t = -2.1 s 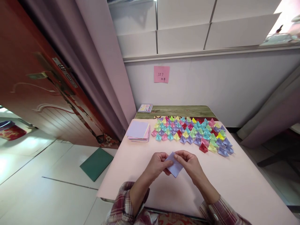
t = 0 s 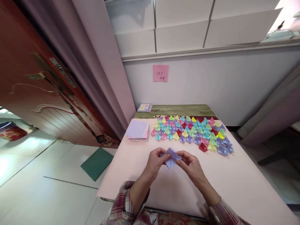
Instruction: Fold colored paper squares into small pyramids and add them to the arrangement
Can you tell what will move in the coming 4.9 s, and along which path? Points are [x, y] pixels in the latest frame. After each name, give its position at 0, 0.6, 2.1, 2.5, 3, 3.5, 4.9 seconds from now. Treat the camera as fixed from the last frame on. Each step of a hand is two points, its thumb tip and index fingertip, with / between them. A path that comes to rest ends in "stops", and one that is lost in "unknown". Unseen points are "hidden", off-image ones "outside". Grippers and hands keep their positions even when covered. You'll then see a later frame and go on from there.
lavender folded origami paper: [171, 157] [175, 159] [177, 167] [176, 151] [176, 155] [174, 151] [184, 152]
left hand: [172, 154]/[168, 156] [174, 155]/[172, 150] [176, 161]/[173, 163] [170, 152]/[171, 155] [173, 157]/[170, 155] [171, 151]/[170, 151] [190, 155]/[185, 156]
right hand: [175, 159]/[175, 157] [179, 153]/[179, 151] [174, 160]/[179, 165] [173, 156]/[173, 154] [175, 158]/[176, 160] [179, 154]/[178, 150] [192, 156]/[192, 148]

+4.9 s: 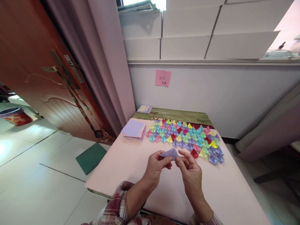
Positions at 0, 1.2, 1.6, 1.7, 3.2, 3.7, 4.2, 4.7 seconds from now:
lavender folded origami paper: [170, 154] [192, 171] [199, 181] [200, 181] [182, 181] [178, 187] [180, 189] [178, 185]
left hand: [174, 157]/[171, 158] [196, 170]/[191, 176] [205, 188]/[200, 192] [208, 192]/[202, 198] [187, 187]/[181, 187] [178, 188]/[176, 191] [178, 191]/[176, 194] [180, 191]/[175, 187]
right hand: [177, 158]/[179, 152] [197, 171]/[197, 177] [205, 182]/[206, 192] [206, 183]/[207, 192] [188, 185]/[187, 188] [180, 184]/[176, 181] [184, 188]/[188, 200] [181, 188]/[181, 190]

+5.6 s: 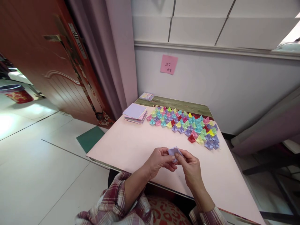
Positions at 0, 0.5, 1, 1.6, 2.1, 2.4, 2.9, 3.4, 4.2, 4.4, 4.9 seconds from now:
lavender folded origami paper: [174, 153] [176, 150] [174, 152] [176, 152] [175, 152] [172, 147] [169, 134] stops
left hand: [178, 157]/[177, 156] [177, 152]/[178, 156] [178, 158]/[178, 157] [180, 160]/[180, 158] [178, 157]/[175, 155] [175, 153]/[173, 152] [171, 136]/[168, 133] [168, 134]/[168, 134] [168, 134]/[167, 134] [168, 134]/[166, 136] [168, 135]/[167, 134]
right hand: [176, 154]/[174, 150] [179, 153]/[178, 149] [178, 157]/[177, 152] [183, 163]/[176, 158] [178, 155]/[177, 159] [176, 151]/[176, 152] [173, 135]/[173, 136] [172, 136]/[172, 135] [171, 136]/[170, 136] [171, 136]/[170, 137] [171, 136]/[173, 134]

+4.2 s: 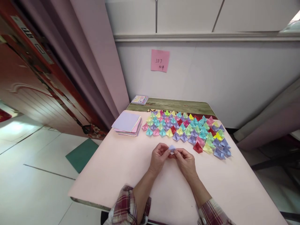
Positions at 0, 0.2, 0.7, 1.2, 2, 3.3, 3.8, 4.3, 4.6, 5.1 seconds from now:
lavender folded origami paper: [172, 149] [172, 150] [173, 149] [172, 152] [173, 153] [174, 153] [174, 152] [173, 152] [173, 152] [174, 157]
left hand: [171, 151]/[170, 150] [171, 151]/[169, 153] [171, 152]/[170, 149] [171, 152]/[168, 148] [173, 154]/[171, 157] [170, 155]/[170, 153] [172, 156]/[170, 155] [172, 157]/[170, 152] [172, 156]/[171, 153] [173, 156]/[172, 159]

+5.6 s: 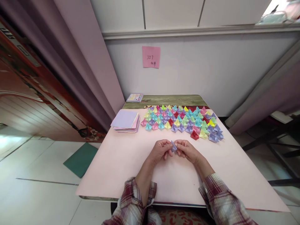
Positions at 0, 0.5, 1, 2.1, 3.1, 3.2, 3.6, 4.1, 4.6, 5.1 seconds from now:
left hand: [173, 144]/[172, 147] [174, 143]/[174, 147] [174, 145]/[171, 139] [173, 147]/[173, 147] [173, 145]/[173, 147] [173, 146]/[174, 147] [173, 146]/[173, 147] [174, 148]/[170, 142] [173, 147]/[169, 141] [170, 145]/[171, 144]
right hand: [175, 144]/[174, 149] [176, 142]/[178, 145] [174, 144]/[174, 143] [174, 147]/[172, 143] [174, 146]/[174, 145] [175, 145]/[175, 146] [174, 145]/[175, 148] [174, 145]/[174, 141] [171, 147]/[169, 143] [172, 145]/[171, 145]

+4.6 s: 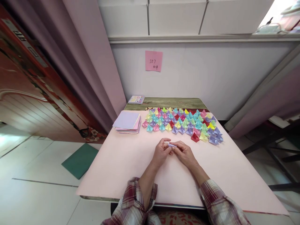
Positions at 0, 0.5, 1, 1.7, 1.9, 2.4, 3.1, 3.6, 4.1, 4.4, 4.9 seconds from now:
lavender folded origami paper: [171, 146] [172, 146] [172, 150] [174, 156] [175, 155] [175, 155] [170, 147] stops
left hand: [174, 148]/[171, 142] [172, 146]/[172, 146] [172, 147]/[172, 150] [177, 162]/[177, 152] [172, 154]/[174, 152] [173, 155]/[174, 153] [165, 145]/[169, 143] [170, 148]/[169, 149] [165, 149]/[169, 147] [170, 148]/[169, 145] [168, 146]/[169, 144]
right hand: [173, 148]/[170, 144] [174, 147]/[172, 146] [174, 148]/[174, 151] [186, 145]/[186, 140] [185, 145]/[185, 140] [184, 144]/[183, 140] [175, 146]/[173, 141] [175, 145]/[175, 147] [179, 148]/[175, 146] stops

